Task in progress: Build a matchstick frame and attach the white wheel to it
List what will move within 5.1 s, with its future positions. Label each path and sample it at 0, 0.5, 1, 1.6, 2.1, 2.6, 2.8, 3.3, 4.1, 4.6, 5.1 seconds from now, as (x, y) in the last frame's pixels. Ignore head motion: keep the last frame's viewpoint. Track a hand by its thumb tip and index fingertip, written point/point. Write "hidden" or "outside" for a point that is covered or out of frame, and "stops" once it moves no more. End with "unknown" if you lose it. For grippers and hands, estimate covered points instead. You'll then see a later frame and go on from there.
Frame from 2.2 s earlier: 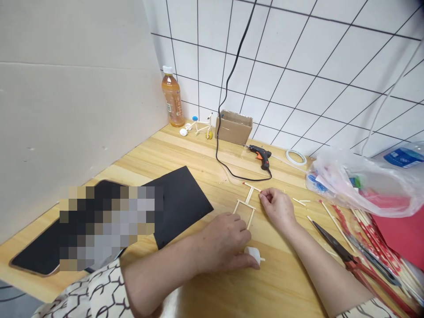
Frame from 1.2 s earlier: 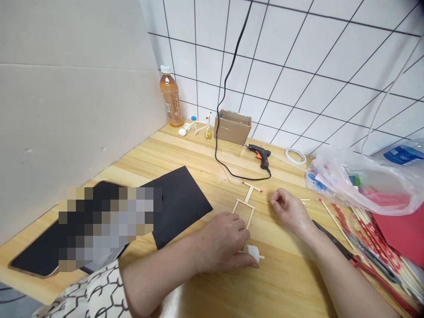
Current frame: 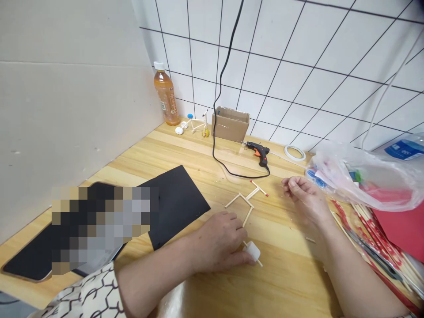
left hand: (257, 261)/(236, 248) (256, 263)/(238, 249) (242, 227)/(237, 225) (235, 193)/(239, 193) (244, 227)/(240, 221) (238, 218)/(234, 223) (235, 217)/(232, 222) (232, 214)/(232, 220) stops
right hand: (287, 181)/(289, 186) (292, 177)/(295, 183) (309, 184)/(310, 181) (273, 208)/(277, 208) (273, 206)/(273, 206) (272, 205)/(272, 205) (272, 205)/(271, 205) (272, 205)/(271, 205) (272, 205)/(270, 204) (270, 204)/(269, 201) (262, 213)/(255, 215)

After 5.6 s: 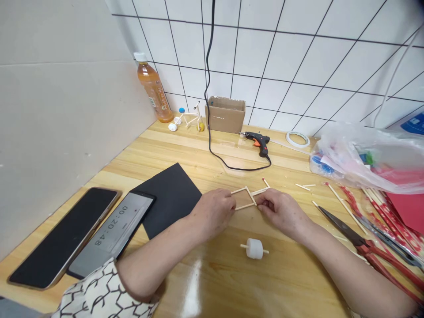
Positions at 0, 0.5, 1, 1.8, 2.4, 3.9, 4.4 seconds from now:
left hand: (231, 208)/(231, 214) (231, 207)/(231, 213) (231, 208)/(230, 214) (232, 207)/(231, 213) (219, 195)/(223, 200) (230, 208)/(232, 214) (231, 207)/(232, 213)

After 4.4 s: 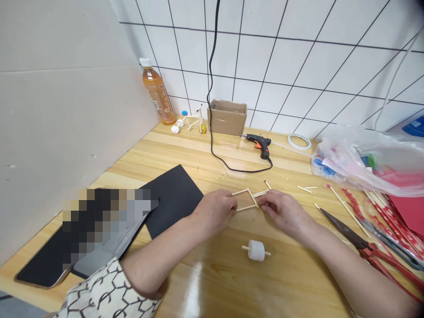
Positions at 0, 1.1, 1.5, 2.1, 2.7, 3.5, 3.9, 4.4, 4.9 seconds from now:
left hand: (232, 209)/(234, 215) (226, 195)/(228, 199) (228, 195)/(230, 199) (228, 195)/(230, 200) (228, 194)/(230, 200) (228, 193)/(229, 199) stops
right hand: (266, 206)/(255, 208) (284, 191)/(276, 192) (290, 186)/(283, 184) (304, 180)/(297, 173) (316, 180)/(308, 170) (305, 191)/(295, 185) (297, 213)/(287, 207) (293, 215)/(289, 209) (292, 217)/(291, 220)

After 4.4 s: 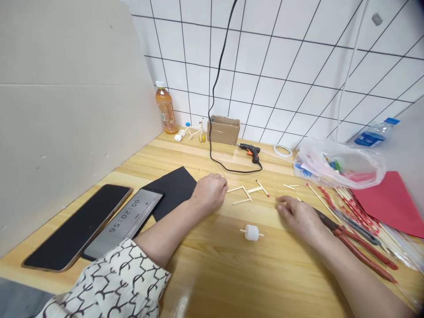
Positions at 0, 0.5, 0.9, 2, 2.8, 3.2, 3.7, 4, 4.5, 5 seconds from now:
left hand: (225, 187)/(225, 191) (226, 188)/(225, 192) (226, 189)/(226, 193) (226, 198)/(229, 203) (224, 191)/(226, 194) (225, 191)/(226, 194) (224, 190)/(226, 194) (225, 189)/(226, 193) (225, 189)/(226, 192) (226, 194)/(228, 198)
right hand: (280, 206)/(277, 203) (280, 207)/(279, 211) (273, 209)/(274, 216) (284, 216)/(273, 217) (251, 204)/(239, 204) (244, 203)/(231, 203) (242, 204)/(231, 205) (241, 204)/(231, 206) (244, 202)/(233, 203) (272, 196)/(265, 197)

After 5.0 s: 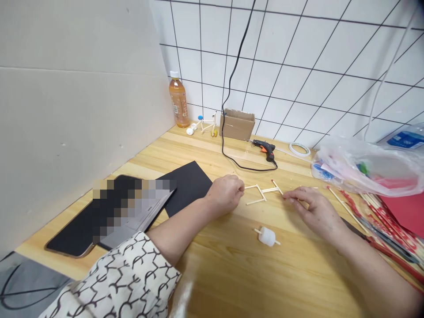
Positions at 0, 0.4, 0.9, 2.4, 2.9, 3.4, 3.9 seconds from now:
left hand: (240, 192)/(241, 197) (244, 203)/(244, 205) (240, 193)/(242, 197) (241, 186)/(244, 188) (241, 186)/(244, 189) (244, 186)/(245, 191) (245, 190)/(248, 193)
right hand: (290, 198)/(281, 198) (281, 206)/(271, 207) (280, 205)/(273, 206) (302, 202)/(298, 202) (314, 194)/(322, 212) (327, 191)/(327, 206) (334, 188)/(334, 210)

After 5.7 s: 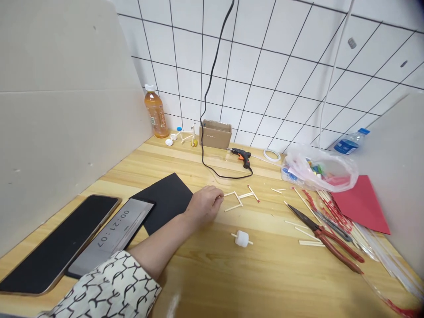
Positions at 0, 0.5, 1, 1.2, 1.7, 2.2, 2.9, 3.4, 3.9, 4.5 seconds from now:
white wheel with stick axle: (242, 238) (242, 238) (242, 238) (242, 238) (242, 238) (242, 239) (240, 231) (231, 213) (232, 214) (233, 210)
left hand: (221, 198)/(224, 201) (221, 197)/(224, 200) (227, 201)/(229, 203) (232, 203)/(235, 204) (236, 213)/(238, 216) (234, 238)/(234, 235) (236, 223)/(234, 227) (230, 203)/(227, 209) (234, 202)/(234, 210) (238, 211)/(237, 204)

